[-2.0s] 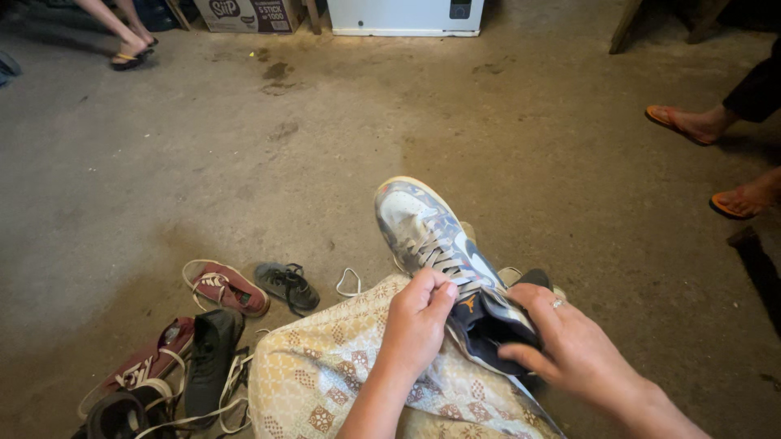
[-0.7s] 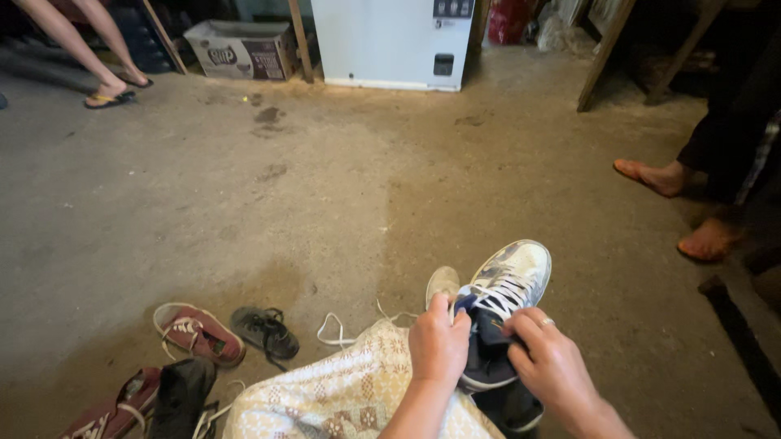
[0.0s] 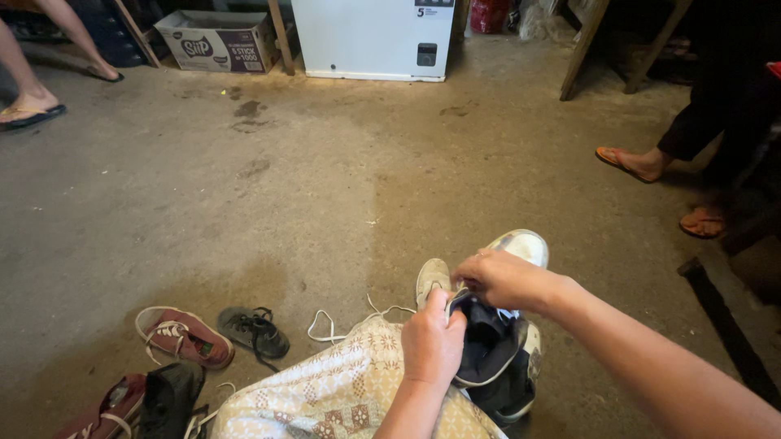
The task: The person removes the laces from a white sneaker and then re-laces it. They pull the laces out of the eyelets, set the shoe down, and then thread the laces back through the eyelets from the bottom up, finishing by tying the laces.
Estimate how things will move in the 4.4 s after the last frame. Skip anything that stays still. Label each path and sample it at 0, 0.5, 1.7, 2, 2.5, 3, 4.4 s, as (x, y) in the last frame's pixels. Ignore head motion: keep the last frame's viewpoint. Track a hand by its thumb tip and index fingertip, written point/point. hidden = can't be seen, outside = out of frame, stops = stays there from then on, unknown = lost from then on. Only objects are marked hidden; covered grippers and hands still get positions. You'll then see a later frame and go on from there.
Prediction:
white and gray camouflage high-top sneaker: (498, 315) (491, 293) (503, 313) (501, 312) (495, 308) (496, 304) (506, 309)
white shoelace of the camouflage sneaker: (490, 292) (492, 297) (496, 295) (495, 294) (491, 297) (493, 289) (514, 300)
left hand: (456, 309)/(452, 297) (456, 307)/(448, 296) (461, 315)/(456, 305) (464, 316)/(459, 306) (458, 318)/(455, 306) (456, 312)/(452, 302) (469, 327)/(467, 317)
right hand: (476, 291)/(459, 283) (492, 314)/(478, 308) (514, 335)/(493, 330) (503, 328)/(486, 322) (495, 306)/(501, 312) (514, 306)/(507, 309) (519, 348)/(501, 347)

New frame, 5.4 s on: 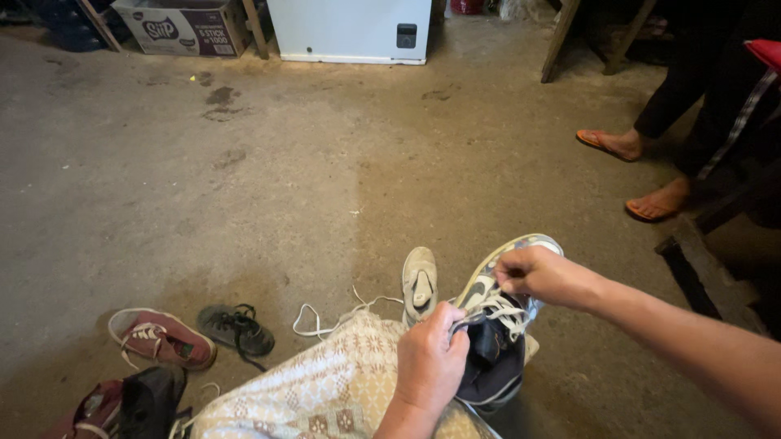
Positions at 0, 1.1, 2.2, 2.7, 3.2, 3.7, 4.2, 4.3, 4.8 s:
white and gray camouflage high-top sneaker: (498, 312) (470, 301) (521, 263) (455, 270) (440, 287) (442, 302) (451, 275) (454, 271) (458, 258)
white shoelace of the camouflage sneaker: (503, 306) (470, 284) (522, 243) (448, 248) (437, 270) (437, 281) (448, 255) (456, 247) (461, 239)
left hand: (462, 328)/(460, 319) (433, 313)/(425, 307) (516, 300)/(478, 252) (427, 282)/(424, 270) (421, 302)/(419, 290) (426, 324)/(424, 300) (441, 293)/(433, 287) (458, 306)/(443, 288) (506, 328)/(459, 280)
right hand: (506, 289)/(507, 285) (507, 273)/(495, 251) (542, 273)/(479, 279) (522, 267)/(523, 244) (471, 300)/(459, 282) (472, 297)/(465, 286) (491, 280)/(485, 266) (503, 273)/(498, 261) (514, 262)/(507, 255)

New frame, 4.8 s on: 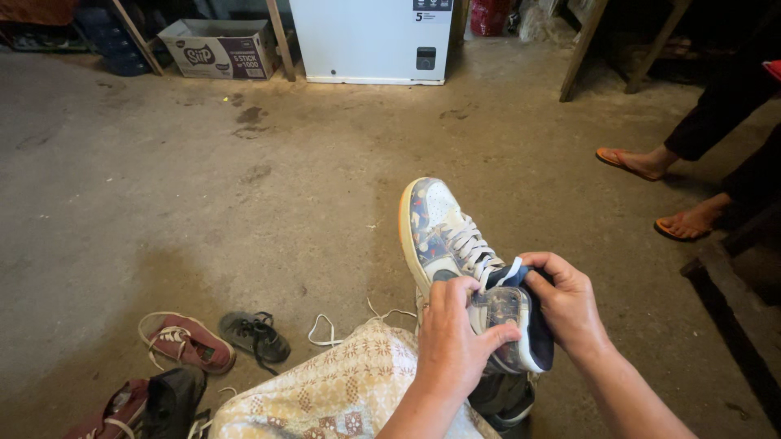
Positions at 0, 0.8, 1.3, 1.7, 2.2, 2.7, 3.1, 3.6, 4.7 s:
white and gray camouflage high-top sneaker: (471, 268) (464, 271) (455, 277) (431, 300) (413, 315) (411, 316) (419, 306) (415, 308) (437, 258)
white shoelace of the camouflage sneaker: (473, 250) (463, 263) (460, 277) (428, 297) (404, 319) (404, 323) (415, 314) (409, 314) (434, 257)
left hand: (515, 336)/(471, 288) (449, 321)/(454, 290) (471, 316)/(467, 317) (416, 331)/(421, 338) (438, 367)/(419, 368) (449, 380)/(433, 390) (463, 389)/(448, 396) (438, 363)/(441, 358) (466, 297)/(421, 291)
right hand: (526, 274)/(519, 267) (511, 279)/(506, 271) (503, 285)/(498, 277) (462, 343)/(470, 310) (452, 390)/(456, 331) (472, 342)/(467, 325) (479, 322)/(477, 315) (476, 333)/(470, 320) (504, 265)/(499, 255)

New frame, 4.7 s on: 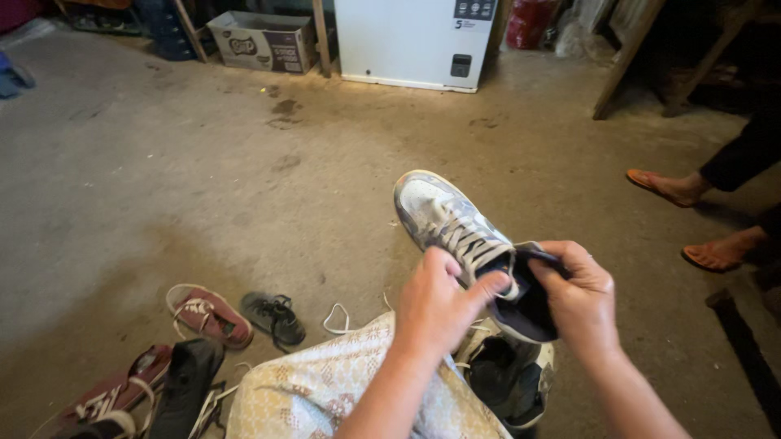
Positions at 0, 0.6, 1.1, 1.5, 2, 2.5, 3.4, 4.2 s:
white and gray camouflage high-top sneaker: (471, 249) (486, 246) (493, 256) (491, 274) (473, 285) (467, 294) (480, 300) (479, 300)
white shoelace of the camouflage sneaker: (469, 248) (482, 238) (492, 251) (486, 261) (469, 271) (462, 276) (477, 282) (478, 284)
left hand: (497, 287)/(452, 278) (464, 288)/(458, 274) (469, 290)/(467, 277) (465, 297)/(461, 285) (464, 308)/(457, 297) (463, 315)/(456, 306) (462, 320)/(457, 304) (466, 320)/(458, 314)
right hand: (535, 262)/(531, 252) (510, 289)/(497, 260) (522, 281)/(524, 283) (509, 292)/(502, 273) (513, 327)/(505, 319) (506, 317)/(488, 311) (509, 291)/(499, 287) (525, 346)/(510, 337)

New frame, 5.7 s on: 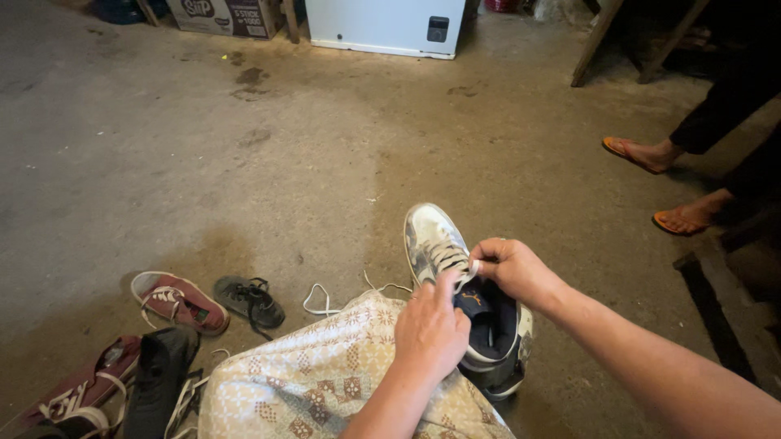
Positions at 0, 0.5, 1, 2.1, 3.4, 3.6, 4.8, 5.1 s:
white and gray camouflage high-top sneaker: (456, 278) (452, 303) (442, 295) (433, 296) (419, 288) (418, 285) (449, 295) (448, 283)
white shoelace of the camouflage sneaker: (453, 263) (448, 292) (438, 280) (428, 290) (408, 284) (405, 283) (439, 278) (450, 281)
left hand: (458, 314)/(458, 271) (454, 340)/(453, 329) (464, 331)/(466, 316) (478, 325)/(478, 326) (468, 315)/(460, 311) (462, 298)/(457, 289) (438, 307)/(457, 306) (446, 321)/(465, 316)
right hand: (473, 269)/(472, 271) (471, 304)/(468, 294) (489, 310)/(492, 297) (483, 294)/(485, 277) (462, 276)/(463, 262) (457, 284)/(457, 271) (496, 287)/(499, 273) (510, 282)/(512, 271)

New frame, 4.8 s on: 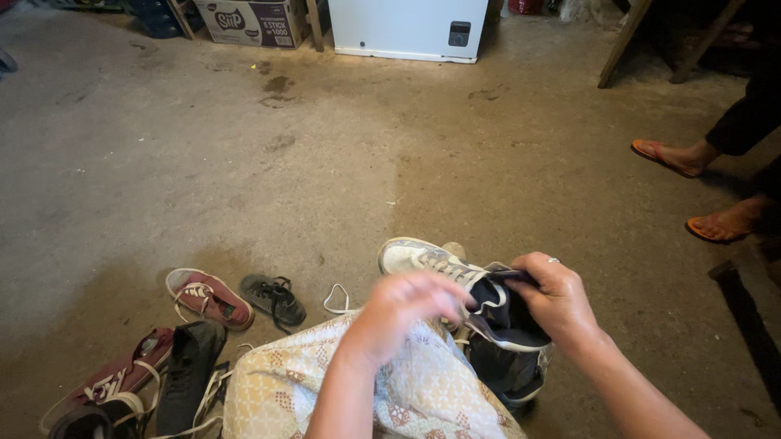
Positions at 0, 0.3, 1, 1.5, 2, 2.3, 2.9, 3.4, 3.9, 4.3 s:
white and gray camouflage high-top sneaker: (464, 290) (463, 278) (459, 279) (456, 276) (452, 273) (450, 273) (458, 283) (469, 284) (459, 273) (459, 276)
white shoelace of the camouflage sneaker: (453, 271) (464, 274) (470, 280) (461, 270) (457, 270) (455, 270) (465, 281) (452, 277) (459, 264) (459, 266)
left hand: (451, 298)/(471, 299) (459, 313)/(479, 309) (453, 277)/(445, 278) (458, 281)/(442, 279) (455, 288)/(449, 288) (447, 285)/(458, 274) (445, 298)/(446, 300) (356, 299)/(374, 293) (450, 275)/(444, 280) (463, 296)/(446, 286)
right hand: (511, 282)/(514, 269) (525, 277)/(527, 267) (519, 279)/(524, 269) (515, 276)/(518, 265) (511, 276)/(514, 265) (510, 276)/(512, 267) (517, 279)/(520, 266) (529, 277)/(531, 266) (521, 276)/(525, 264) (517, 275)/(521, 263)

